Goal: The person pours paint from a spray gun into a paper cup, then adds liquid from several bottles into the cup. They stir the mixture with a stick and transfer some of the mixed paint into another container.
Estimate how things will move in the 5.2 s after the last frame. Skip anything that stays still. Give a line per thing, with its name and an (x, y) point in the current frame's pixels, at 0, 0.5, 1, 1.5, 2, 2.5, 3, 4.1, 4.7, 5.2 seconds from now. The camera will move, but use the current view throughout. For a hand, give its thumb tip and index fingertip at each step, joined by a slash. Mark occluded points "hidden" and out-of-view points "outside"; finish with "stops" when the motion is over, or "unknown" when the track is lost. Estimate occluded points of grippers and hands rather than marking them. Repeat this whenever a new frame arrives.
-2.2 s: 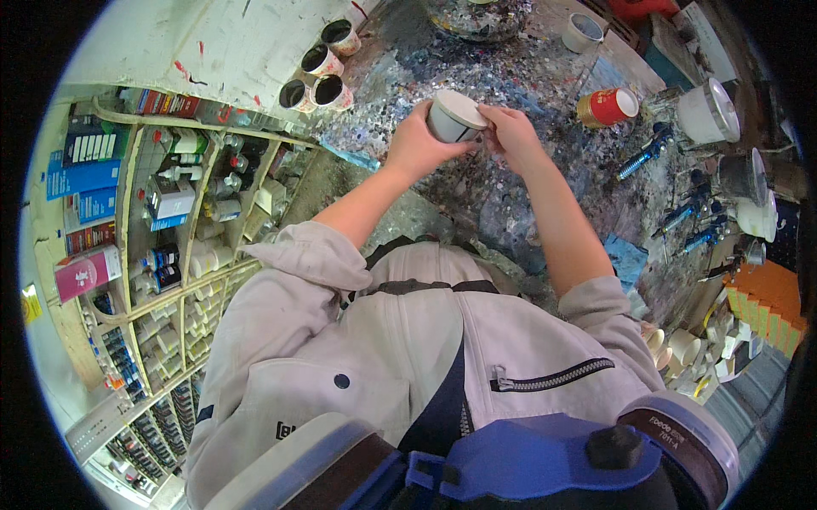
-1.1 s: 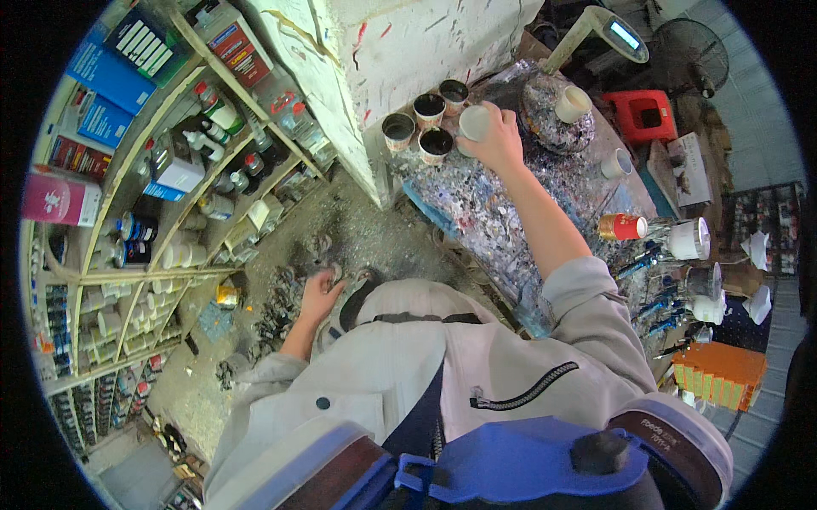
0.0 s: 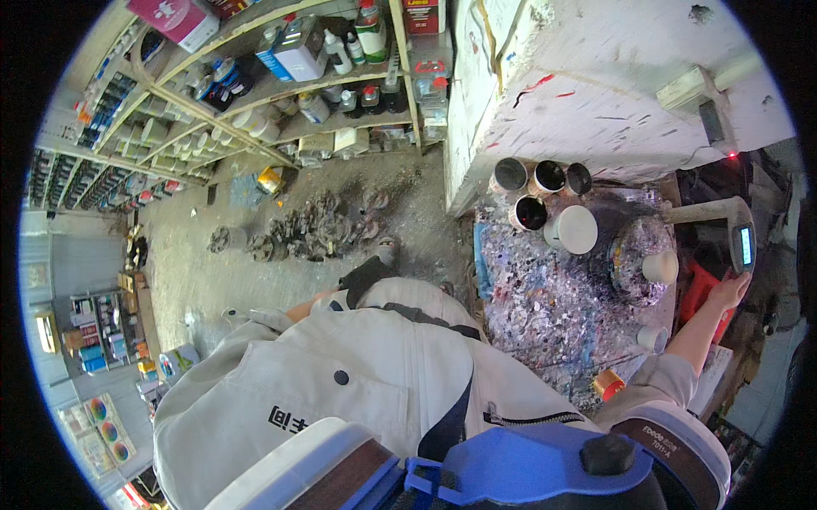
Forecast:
black Sealjet metal can: (394, 96) (394, 96) (398, 124) (402, 159) (407, 204) (428, 244) (452, 284) (504, 302) (493, 313) (611, 333)
white screw cap: (391, 84) hidden hidden hidden (378, 123) (351, 151) (453, 334) (563, 368) (552, 373) (499, 224)
left hand: (339, 306)/(332, 299) (350, 228)/(363, 222) (398, 118)/(388, 104) (398, 117)/(386, 107) (398, 179)/(399, 159) (366, 193)/(393, 173) (431, 282)/(457, 284) (561, 338)/(530, 316) (524, 341)/(528, 312) (489, 184)/(479, 214)
right hand: (747, 274)/(749, 270) (659, 357)/(648, 347) (373, 321)/(385, 301) (387, 324)/(401, 319) (382, 204)/(427, 171) (387, 247)/(426, 195) (440, 341)/(483, 284) (503, 374)/(562, 355) (493, 376)/(551, 355) (618, 341)/(657, 351)

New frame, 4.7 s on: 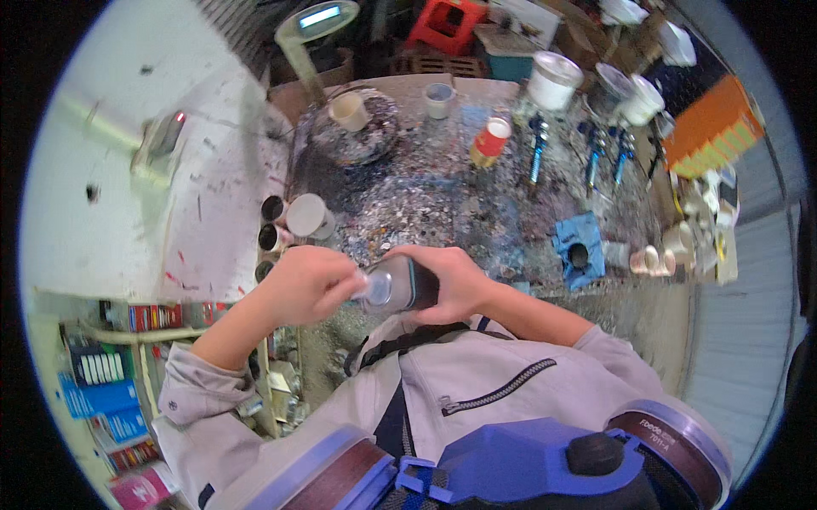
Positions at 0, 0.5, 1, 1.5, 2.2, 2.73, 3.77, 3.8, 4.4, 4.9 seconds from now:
black Sealjet metal can: (402, 284) (408, 161) (403, 97) (405, 88) (406, 84) (410, 88) (401, 85) stops
white screw cap: (356, 284) (277, 308) (352, 444) (368, 454) hidden hidden hidden hidden hidden hidden
left hand: (359, 293)/(340, 287) (259, 304)/(281, 314) (340, 445)/(353, 444) (357, 455)/(371, 452) (363, 453)/(377, 451) (361, 452)/(375, 450) (359, 446)/(372, 447) stops
right hand: (411, 315)/(389, 256) (392, 170)/(410, 115) (385, 106)/(369, 61) (394, 99)/(367, 60) (396, 95)/(367, 60) (393, 97)/(371, 57) (393, 94)/(364, 57) stops

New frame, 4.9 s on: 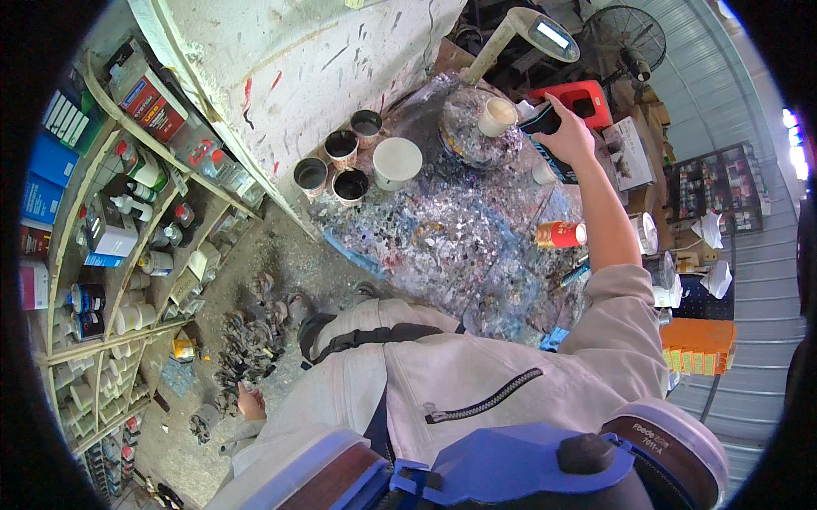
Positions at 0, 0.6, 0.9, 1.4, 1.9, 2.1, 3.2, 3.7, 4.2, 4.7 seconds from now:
black Sealjet metal can: (549, 138) (548, 137) (549, 137) (552, 140) (550, 147) (540, 155) (548, 132) (548, 133) (549, 133) (515, 164)
white screw cap: hidden hidden hidden hidden (238, 374) (233, 348) (247, 374) (243, 357) (239, 333) (235, 302)
left hand: (235, 377)/(249, 384) (234, 375)/(248, 383) (237, 376)/(250, 385) (235, 374)/(249, 383) (229, 369)/(241, 377) (226, 342)/(236, 349) (242, 367)/(249, 375) (248, 378)/(251, 386) (246, 375)/(250, 382) (234, 304)/(239, 310)
right hand: (536, 137)/(546, 92) (537, 139)/(545, 93) (540, 140)/(545, 94) (537, 138)/(549, 93) (538, 131)/(563, 95) (539, 133)/(562, 103) (539, 134)/(545, 87) (540, 134)/(543, 88) (540, 135)/(545, 88) (513, 156)/(535, 117)

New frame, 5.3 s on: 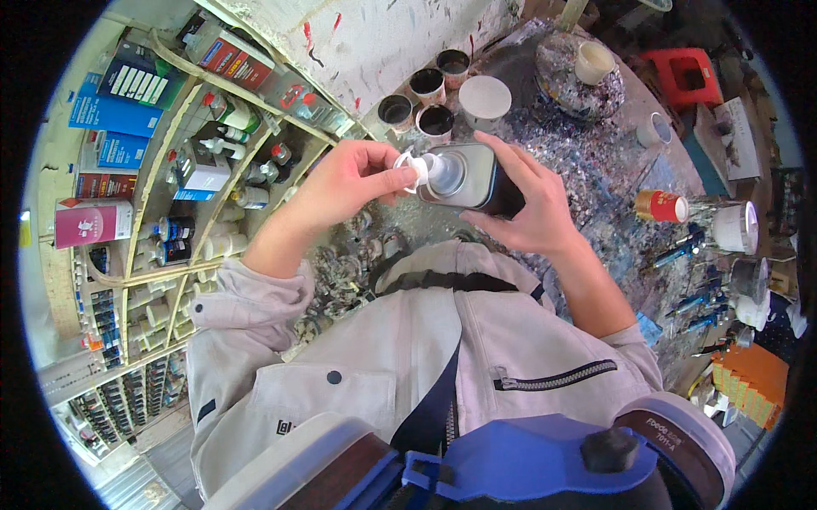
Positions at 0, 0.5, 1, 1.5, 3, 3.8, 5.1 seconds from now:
black Sealjet metal can: (475, 178) (455, 211) (436, 210) (390, 219) (325, 212) hidden hidden
white screw cap: (414, 171) (405, 213) (385, 214) (343, 226) (321, 203) hidden hidden
black metal can with blue lettering: hidden hidden hidden hidden (268, 157) hidden (427, 220)
left hand: (414, 174)/(406, 186) (393, 227)/(388, 215) (381, 224)/(371, 216) (348, 239)/(337, 236) (336, 222)/(312, 202) (313, 154)/(306, 149) (356, 227)/(348, 192)
right hand: (476, 215)/(479, 133) (471, 234)/(441, 168) (448, 237)/(416, 170) (404, 241)/(366, 184) (355, 234)/(369, 225) (431, 311)/(439, 308) (384, 249)/(410, 186)

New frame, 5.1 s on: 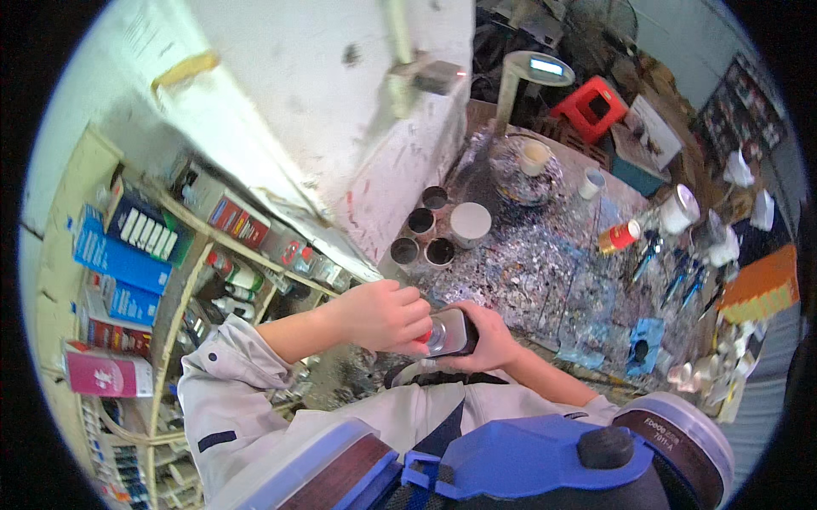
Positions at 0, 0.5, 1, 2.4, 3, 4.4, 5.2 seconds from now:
black metal can with blue lettering: (451, 333) (479, 326) (481, 320) (574, 150) (563, 140) stops
red screw cap: (423, 335) (495, 323) (498, 314) (344, 368) (359, 467) (372, 472) (375, 470)
left hand: (424, 350)/(409, 326) (490, 337)/(480, 312) (512, 310)/(487, 308) (331, 361)/(344, 366) (348, 459)/(358, 462) (362, 462)/(373, 464) (363, 462)/(376, 465)
right hand: (441, 362)/(445, 308) (497, 355)/(512, 303) (509, 346)/(524, 300) (565, 164)/(578, 133) (562, 153)/(559, 122) stops

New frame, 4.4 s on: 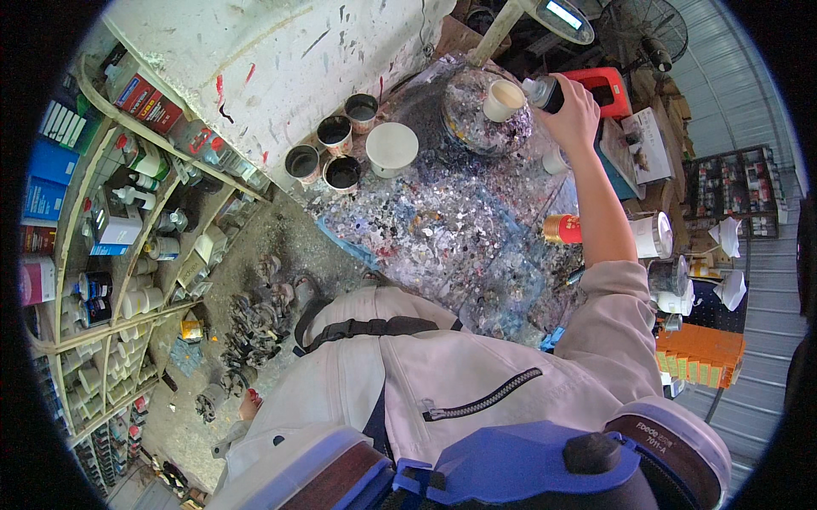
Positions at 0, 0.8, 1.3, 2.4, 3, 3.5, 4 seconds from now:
black metal can with blue lettering: (548, 94) (546, 98) (541, 128) (388, 270) (353, 269) (264, 268) (194, 245)
red screw cap: (251, 395) (254, 394) (252, 278) (336, 270) (309, 275) (228, 275) (184, 222)
left hand: (242, 383)/(253, 386) (244, 383)/(256, 389) (245, 275)/(251, 274) (340, 287)/(329, 281) (302, 288)/(301, 277) (204, 272)/(213, 258) (198, 302)/(174, 281)
right hand: (539, 105)/(554, 73) (543, 109)/(552, 76) (531, 138)/(552, 109) (391, 289)/(377, 239) (355, 297)/(340, 239) (270, 298)/(253, 240) (189, 262)/(203, 218)

